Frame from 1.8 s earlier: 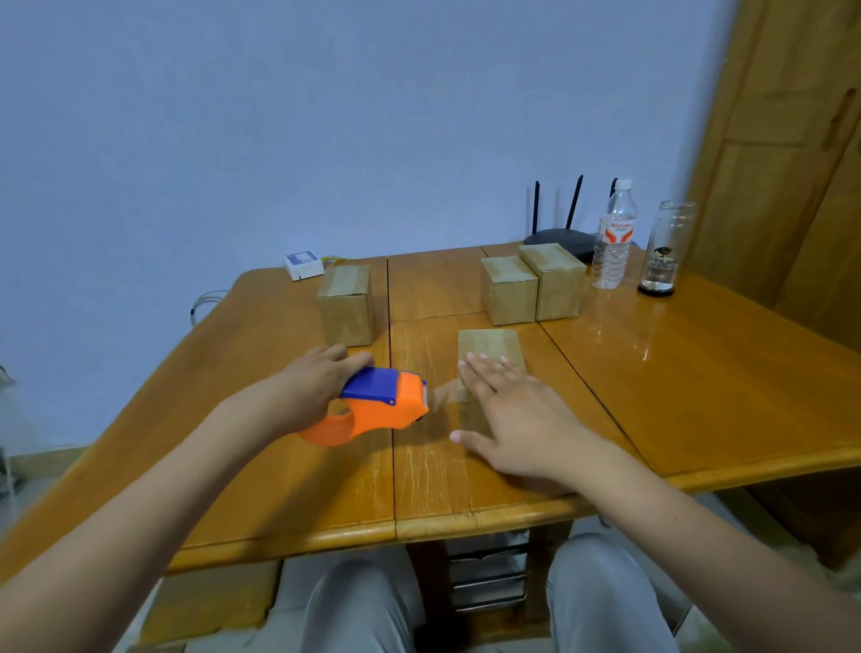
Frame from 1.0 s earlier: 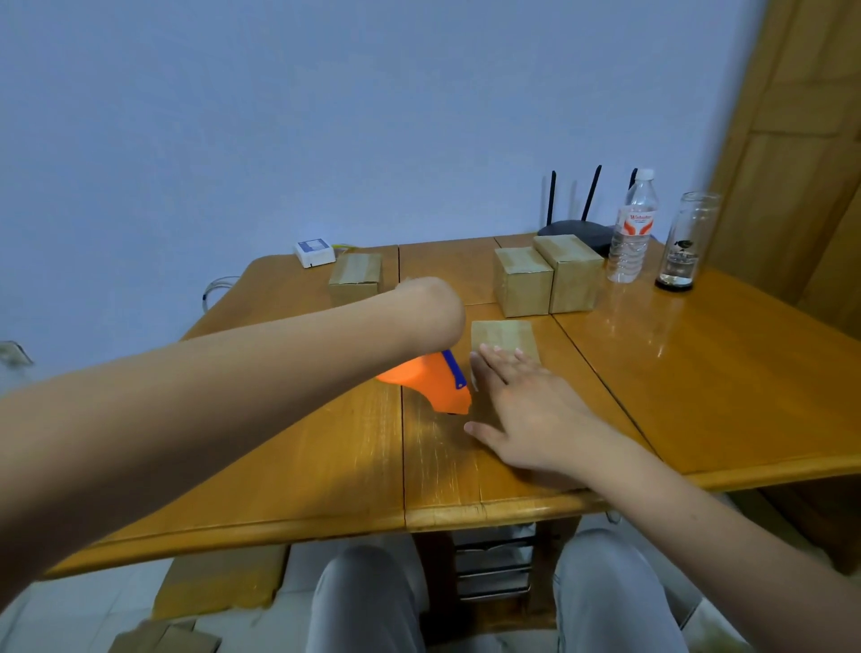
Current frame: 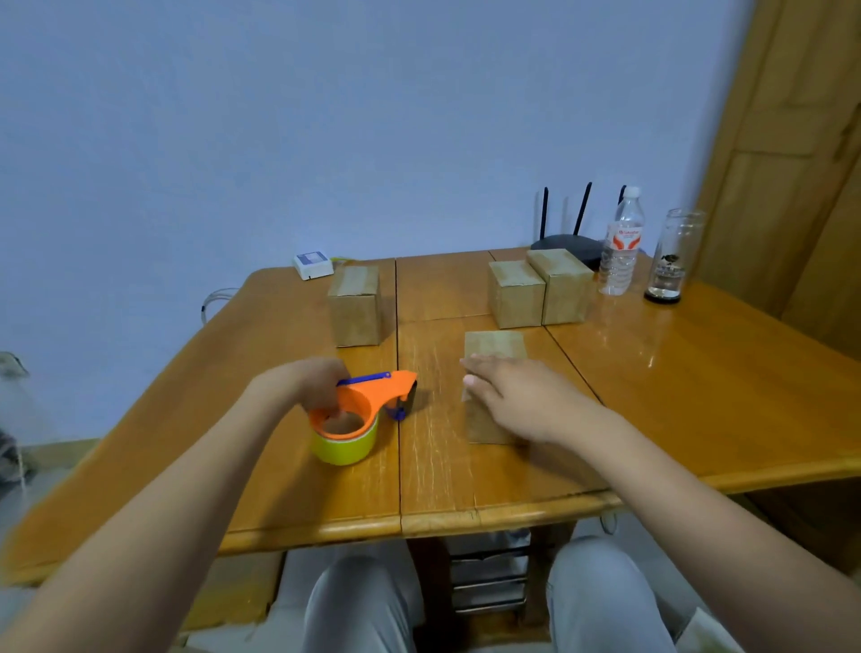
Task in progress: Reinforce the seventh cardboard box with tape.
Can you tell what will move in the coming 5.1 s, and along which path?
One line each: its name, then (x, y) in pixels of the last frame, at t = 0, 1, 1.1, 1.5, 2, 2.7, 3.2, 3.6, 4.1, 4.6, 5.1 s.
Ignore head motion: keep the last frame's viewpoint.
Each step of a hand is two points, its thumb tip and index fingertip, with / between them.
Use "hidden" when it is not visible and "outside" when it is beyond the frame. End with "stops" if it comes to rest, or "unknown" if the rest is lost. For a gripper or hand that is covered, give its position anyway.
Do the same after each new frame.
left hand: (340, 416)/(339, 402) (460, 388)/(463, 391) (460, 393)/(464, 392) (463, 398)/(466, 393) (459, 400)/(461, 392) (462, 400)/(463, 392) (461, 404)/(461, 394) (464, 402)/(465, 396) (468, 398)/(471, 399) (458, 396)/(466, 369) (475, 406)/(473, 375)
right hand: (466, 377)/(462, 355) (531, 381)/(522, 392) (530, 388)/(525, 400) (537, 408)/(525, 406) (552, 399)/(550, 381) (546, 423)/(543, 421) (560, 403)/(556, 402) (552, 408)/(547, 404) (533, 415)/(539, 425) (539, 400)/(520, 370) (533, 414)/(527, 379)

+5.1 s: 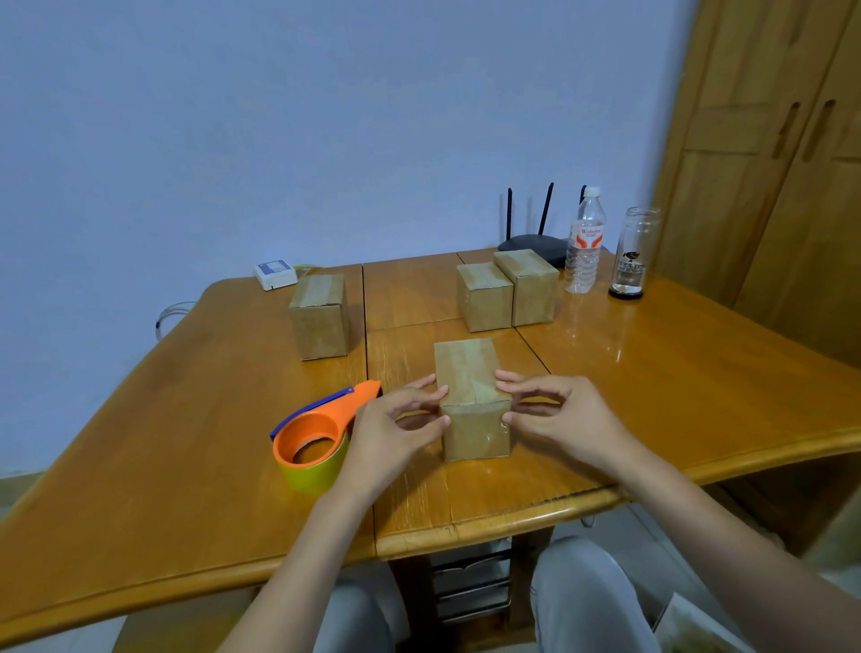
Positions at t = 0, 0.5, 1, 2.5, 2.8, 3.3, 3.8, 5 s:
left hand: (447, 417)/(445, 385) (448, 413)/(446, 387) (455, 423)/(446, 388) (474, 410)/(446, 388) (456, 403)/(446, 392) (461, 394)/(450, 395) (462, 409)/(446, 394) (434, 374)/(444, 402)
right hand: (506, 421)/(499, 385) (511, 413)/(503, 386) (502, 430)/(499, 391) (480, 406)/(496, 392) (497, 405)/(499, 400) (481, 394)/(498, 397) (491, 411)/(495, 376) (476, 377)/(478, 354)

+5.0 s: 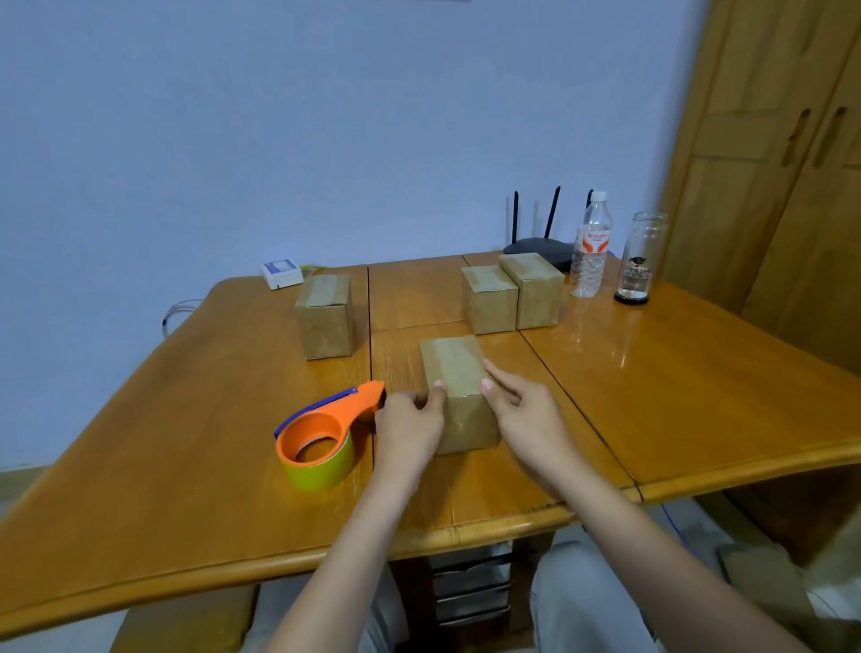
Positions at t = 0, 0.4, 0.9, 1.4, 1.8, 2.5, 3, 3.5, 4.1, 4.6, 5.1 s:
orange and blue tape dispenser: (326, 429) (326, 429) (335, 431) (339, 403) (341, 413) (308, 420) (286, 425) (305, 415) (359, 407) (357, 424) (358, 425)
left hand: (437, 376)/(447, 404) (393, 357)/(400, 361) (341, 438)/(328, 402) (350, 401)/(367, 391) (352, 410)/(372, 399) unknown
right hand: (480, 380)/(482, 357) (448, 339)/(456, 332) (416, 359)/(425, 332) (382, 353)/(395, 342) (401, 369)/(413, 354) (414, 360)/(428, 358) (486, 354)/(477, 359) (510, 363)/(492, 363) (535, 381)/(537, 385) (522, 398)/(528, 404) (529, 381)/(553, 388)

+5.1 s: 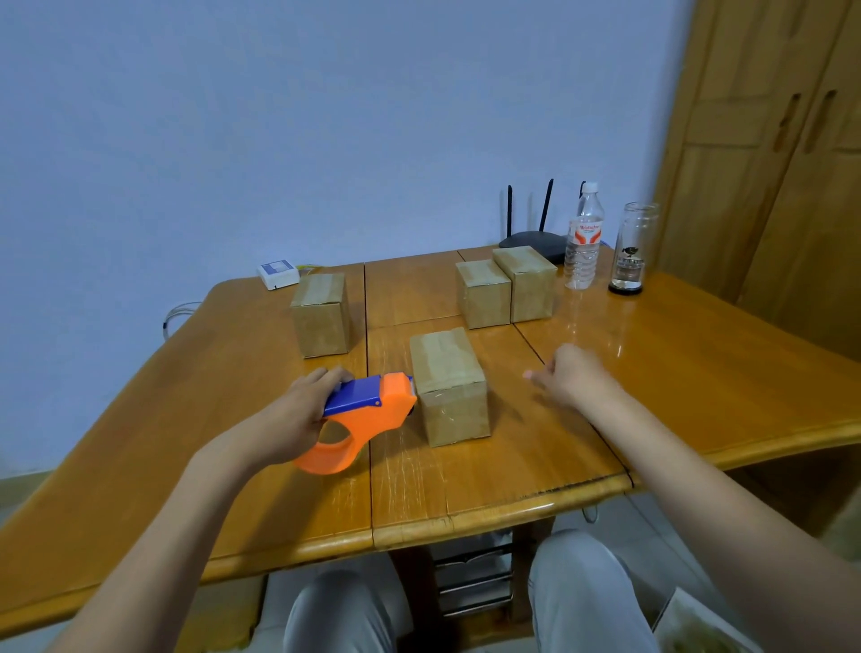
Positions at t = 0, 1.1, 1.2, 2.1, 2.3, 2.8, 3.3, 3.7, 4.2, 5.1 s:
orange and blue tape dispenser: (352, 419) (317, 428) (325, 428) (322, 392) (298, 398) (330, 435) (320, 426) stops
small brown cardboard box: (449, 386) (450, 382) (449, 382) (451, 379) (450, 382) (455, 387) (453, 387) (457, 395) (458, 399) (467, 401)
left hand: (338, 420)/(360, 390) (295, 417)/(329, 392) (297, 402)/(341, 384) (318, 353)/(329, 356) (289, 382)/(287, 378) (324, 423)/(333, 384) (418, 373)/(412, 376) (426, 392)/(425, 392) (421, 408)/(416, 389) (426, 426)/(422, 388)
right hand: (521, 372)/(545, 378) (419, 422)/(421, 357) (418, 421)/(421, 357) (422, 418)/(421, 357) (423, 407)/(421, 364) (501, 327)/(491, 334) (482, 369)/(484, 395) (493, 382)/(485, 399) (504, 408)/(497, 408) (510, 418)/(503, 384)

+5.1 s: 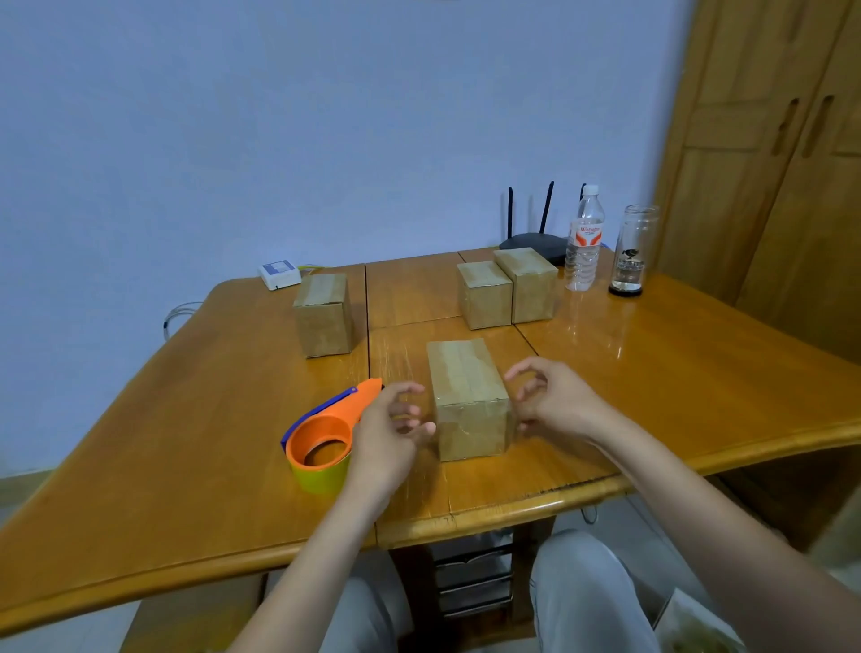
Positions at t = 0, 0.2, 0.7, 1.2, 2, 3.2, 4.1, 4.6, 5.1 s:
left hand: (429, 425)/(424, 387) (425, 415)/(439, 379) (428, 421)/(439, 380) (428, 418)/(434, 381) (431, 426)/(436, 381) (451, 425)/(432, 397) (445, 410)/(434, 396) (443, 409)/(435, 393) (464, 396)/(443, 392)
right hand: (511, 418)/(505, 384) (506, 410)/(480, 369) (502, 410)/(477, 371) (500, 419)/(483, 378) (503, 428)/(485, 374) (482, 422)/(484, 386) (486, 411)/(482, 378) (484, 406)/(483, 377) (460, 393)/(467, 364)

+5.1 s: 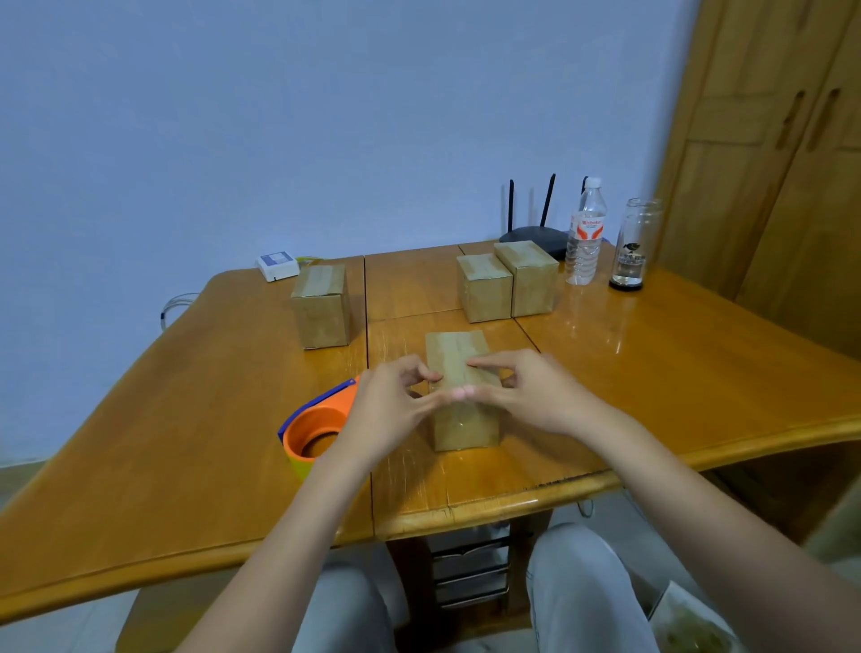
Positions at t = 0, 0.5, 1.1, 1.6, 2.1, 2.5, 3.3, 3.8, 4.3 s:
small brown cardboard box: (463, 390) (461, 390) (461, 391) (462, 390) (462, 391) (463, 390) (479, 394) (495, 386) (471, 382)
left hand: (464, 388)/(442, 384) (455, 401)/(437, 381) (457, 396)/(434, 389) (458, 403)/(433, 390) (453, 405)/(433, 390) (458, 410)/(433, 389) (439, 375)/(456, 373) (469, 381)/(456, 351) (456, 375)/(430, 369)
right hand: (460, 386)/(466, 356) (466, 399)/(468, 358) (467, 385)/(467, 362) (473, 407)/(470, 361) (480, 398)/(472, 358) (472, 408)/(466, 362) (456, 357)/(502, 350) (484, 372)/(503, 335) (474, 365)/(471, 336)

